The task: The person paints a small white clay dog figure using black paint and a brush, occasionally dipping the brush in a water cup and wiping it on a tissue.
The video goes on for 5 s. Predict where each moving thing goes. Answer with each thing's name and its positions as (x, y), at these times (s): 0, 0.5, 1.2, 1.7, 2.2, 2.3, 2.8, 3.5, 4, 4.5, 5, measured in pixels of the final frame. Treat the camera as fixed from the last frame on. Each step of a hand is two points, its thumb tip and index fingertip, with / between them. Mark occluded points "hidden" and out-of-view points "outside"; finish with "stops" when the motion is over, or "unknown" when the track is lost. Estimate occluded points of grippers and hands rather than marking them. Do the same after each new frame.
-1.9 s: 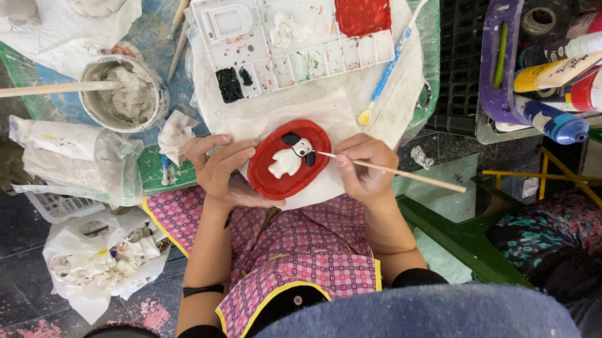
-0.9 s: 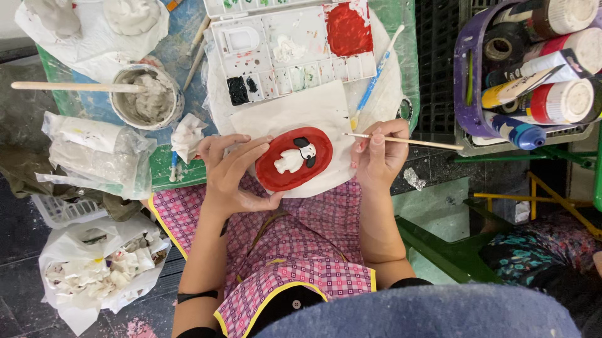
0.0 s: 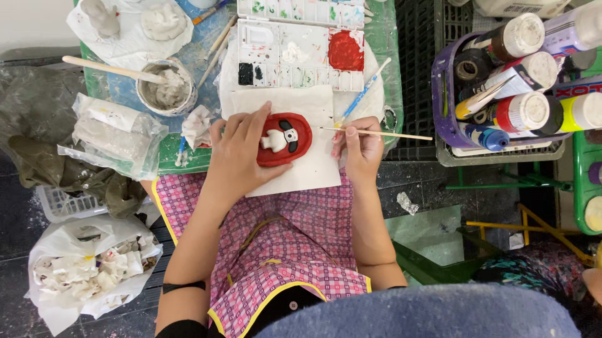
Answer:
red oval clay dish with white dog figure: (280, 140) (280, 147) (285, 147) (286, 149) (285, 152) (285, 152) (286, 152) (288, 152) (290, 155) stops
thin wooden paintbrush: (376, 133) (377, 136) (349, 47) (347, 43) (354, 59) (361, 58) (359, 57) (377, 121) (359, 126) (358, 126) (352, 120)
square white paper sheet: (286, 139) (287, 148) (297, 148) stops
left hand: (287, 169)/(264, 106) (272, 174)/(282, 118) (290, 187)/(271, 110) (284, 178)/(263, 117) (287, 177)/(262, 120) (287, 177)/(262, 121) (288, 177)/(262, 121) (291, 179)/(267, 123) (294, 182)/(269, 130) stops
right hand: (351, 126)/(351, 129) (354, 126)/(351, 126) (321, 55)/(327, 54) (317, 52)/(323, 54) (329, 64)/(327, 59) (332, 63)/(329, 57) (337, 65)/(332, 61) (355, 124)/(351, 127) (335, 138)/(329, 146) (335, 137)/(329, 147) (328, 134)/(323, 145)

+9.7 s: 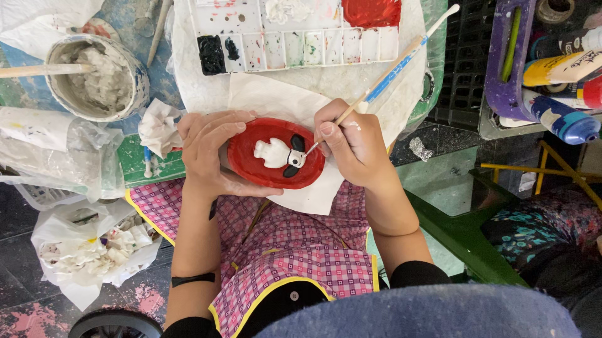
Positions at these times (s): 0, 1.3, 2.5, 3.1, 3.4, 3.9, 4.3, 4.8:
red oval clay dish with white dog figure: (277, 153) (276, 154) (267, 155) (251, 141) (259, 143) (265, 147) stops
thin wooden paintbrush: (363, 97) (362, 97) (422, 102) (376, 114) (366, 92) (346, 77) stops
left hand: (286, 185)/(239, 128) (286, 184)/(239, 128) (273, 182)/(236, 139) (263, 171)/(214, 122) (267, 177)/(226, 123) (274, 179)/(227, 130) unknown
right hand: (325, 121)/(320, 134) (325, 122)/(319, 134) (387, 94)/(375, 91) (351, 107)/(332, 111) (329, 101)/(320, 117) (310, 100)/(310, 122) (307, 103)/(307, 124) (307, 104)/(307, 124)

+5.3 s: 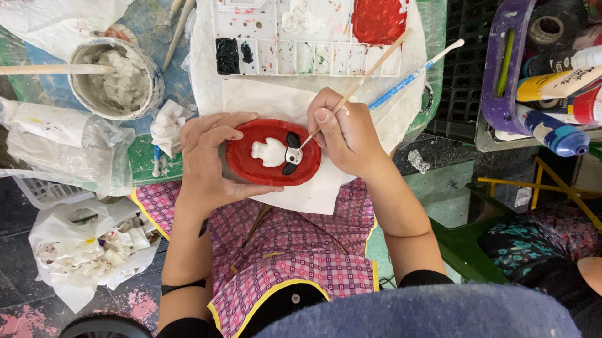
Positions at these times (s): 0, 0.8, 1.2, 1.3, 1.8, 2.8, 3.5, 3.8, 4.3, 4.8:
thin wooden paintbrush: (355, 88) (354, 89) (356, 91) (356, 90) (355, 89) (356, 90) (358, 91) (356, 92) (378, 98) (373, 189)
left hand: (281, 183)/(237, 133) (282, 184)/(238, 134) (282, 184)/(238, 134) (282, 184)/(238, 134) (282, 184)/(238, 134) (281, 184)/(237, 135) (281, 184)/(237, 135) (281, 184)/(237, 134) (279, 185)/(235, 138) (272, 178)/(220, 147)
right hand: (319, 108)/(318, 129) (318, 110)/(316, 130) (317, 110)/(315, 130) (318, 110)/(315, 130) (318, 111)/(317, 131) (319, 110)/(315, 130) (320, 111)/(316, 130) (319, 113)/(315, 134) (344, 107)/(331, 119) (358, 160)/(349, 151)

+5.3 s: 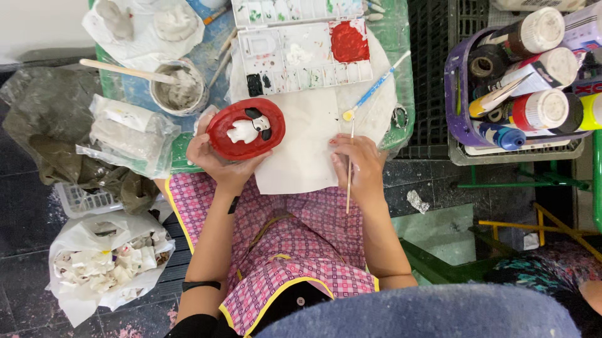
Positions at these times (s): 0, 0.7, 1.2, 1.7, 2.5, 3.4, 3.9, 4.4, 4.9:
red oval clay dish with white dog figure: (245, 130) (262, 135) (291, 133) (292, 135) (305, 141) (325, 144) stops
thin wooden paintbrush: (350, 167) (343, 176) (346, 153) (346, 150) (366, 146) (398, 124) (391, 125) stops
square white paper sheet: (295, 142) (295, 142) (295, 142) (295, 142) (303, 144) (324, 144) stops
round white turntable: (310, 101) (310, 101) (310, 101) (310, 101) (313, 96) (319, 89) stops
left hand: (271, 152)/(209, 137) (286, 155)/(224, 143) (304, 156)/(255, 128) (306, 159)/(266, 118) (318, 170)/(276, 123) (275, 165)/(261, 154) (265, 157)/(252, 145) stops
right hand: (334, 155)/(337, 152) (319, 156)/(331, 150) (320, 135)/(334, 139) (321, 131)/(334, 136) (358, 122)/(348, 115) (384, 118)/(378, 124) (371, 122)/(365, 126) (367, 122)/(361, 126) (366, 122)/(361, 127)

